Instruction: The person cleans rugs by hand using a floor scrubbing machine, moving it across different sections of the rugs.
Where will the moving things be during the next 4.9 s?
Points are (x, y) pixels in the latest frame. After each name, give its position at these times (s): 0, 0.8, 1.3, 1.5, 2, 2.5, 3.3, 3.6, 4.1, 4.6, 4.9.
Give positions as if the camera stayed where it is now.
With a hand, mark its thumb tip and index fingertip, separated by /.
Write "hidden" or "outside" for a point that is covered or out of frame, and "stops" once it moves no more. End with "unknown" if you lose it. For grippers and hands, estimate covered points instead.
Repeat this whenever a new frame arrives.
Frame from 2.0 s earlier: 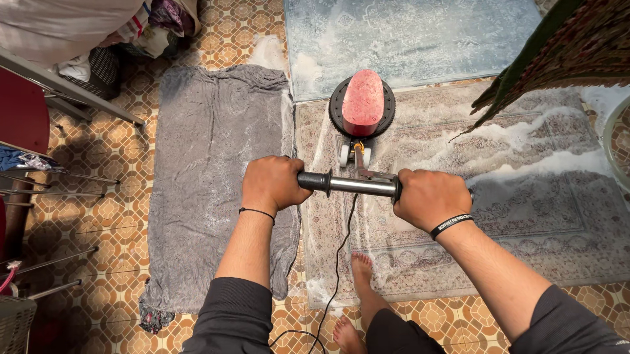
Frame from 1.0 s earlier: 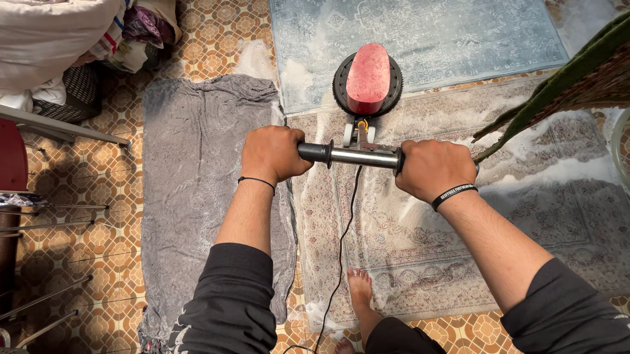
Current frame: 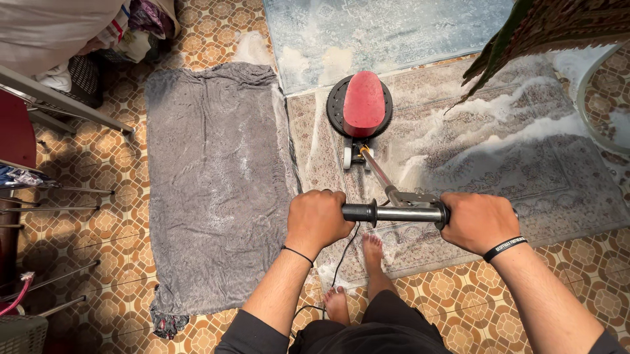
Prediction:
red and black floor scrubbing machine: (362, 114) (352, 233) (345, 255) (339, 247) (338, 206) (395, 175) (511, 100) (522, 74) (601, 29) outside outside
left hand: (347, 215)/(338, 210) outside outside outside (268, 312)/(262, 298) (332, 232)/(332, 218) (393, 130)/(387, 120) (440, 118)/(434, 109) (514, 72)/(510, 63) (604, 31)/(595, 21) outside
right hand: (447, 217)/(449, 212) outside outside outside outside (422, 305)/(438, 316) (472, 198)/(472, 206) (528, 180)/(529, 186) (606, 131)/(607, 136) outside outside

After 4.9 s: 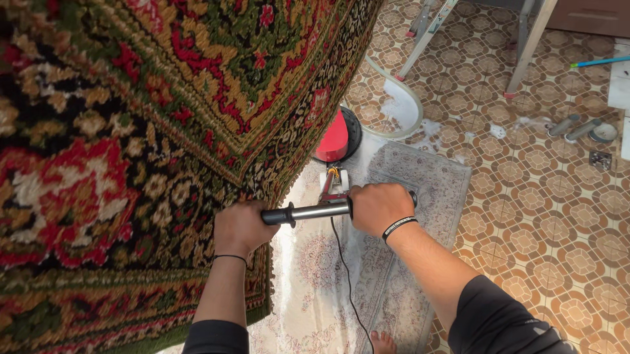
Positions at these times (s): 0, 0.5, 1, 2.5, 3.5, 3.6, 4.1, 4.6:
red and black floor scrubbing machine: (333, 141) (366, 125) (371, 101) (299, 322) outside outside outside outside
left hand: (277, 220)/(266, 213) (271, 200)/(259, 195) (300, 178)/(289, 175) outside outside outside unknown
right hand: (360, 205)/(362, 204) (352, 198)/(353, 200) (383, 184)/(382, 183) outside outside outside outside outside

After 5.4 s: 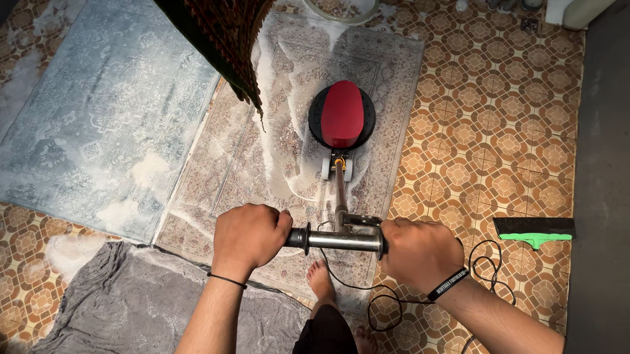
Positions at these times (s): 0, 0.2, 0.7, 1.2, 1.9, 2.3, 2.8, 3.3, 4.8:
red and black floor scrubbing machine: (342, 124) (331, 98) (322, 43) (319, 15) outside outside outside outside (308, 85)
left hand: (283, 213)/(271, 234) (289, 176)/(277, 195) (317, 98)/(308, 117) (330, 50)/(321, 71) outside/(288, 0) outside outside outside (272, 137)/(261, 151)
right hand: (393, 242)/(396, 242) (390, 198)/(397, 203) (409, 128)/(414, 127) (415, 76)/(421, 77) (374, 2)/(376, 4) outside outside outside (361, 171)/(367, 166)

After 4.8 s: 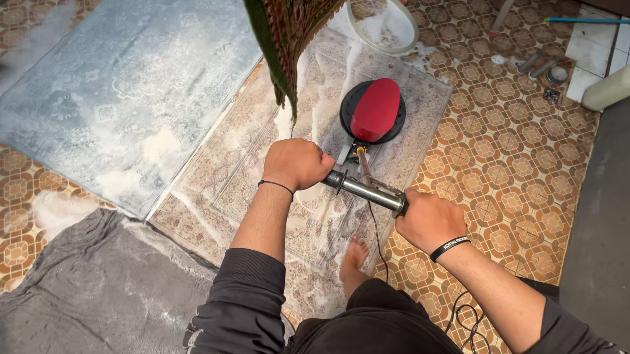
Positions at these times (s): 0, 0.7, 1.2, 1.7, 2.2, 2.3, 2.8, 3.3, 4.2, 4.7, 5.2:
red and black floor scrubbing machine: (373, 119) (346, 233) (367, 263) (342, 284) (349, 274) (344, 266) (334, 259) (334, 278) (302, 332) (310, 324) outside
left hand: (327, 162)/(311, 171) outside outside outside (507, 298)/(488, 290) (510, 273)/(491, 268) (496, 186)/(481, 188) (467, 155)/(456, 155) (425, 170)/(419, 179) (384, 216)/(377, 230) (382, 233)/(378, 242)
right hand: (406, 214)/(412, 209) outside outside (594, 336)/(568, 326) (543, 206)/(511, 198) (529, 181)/(498, 179) (460, 120)/(442, 128) (415, 98)/(399, 111) (355, 143)/(343, 152) (295, 180)/(286, 190) (302, 182)/(287, 195)

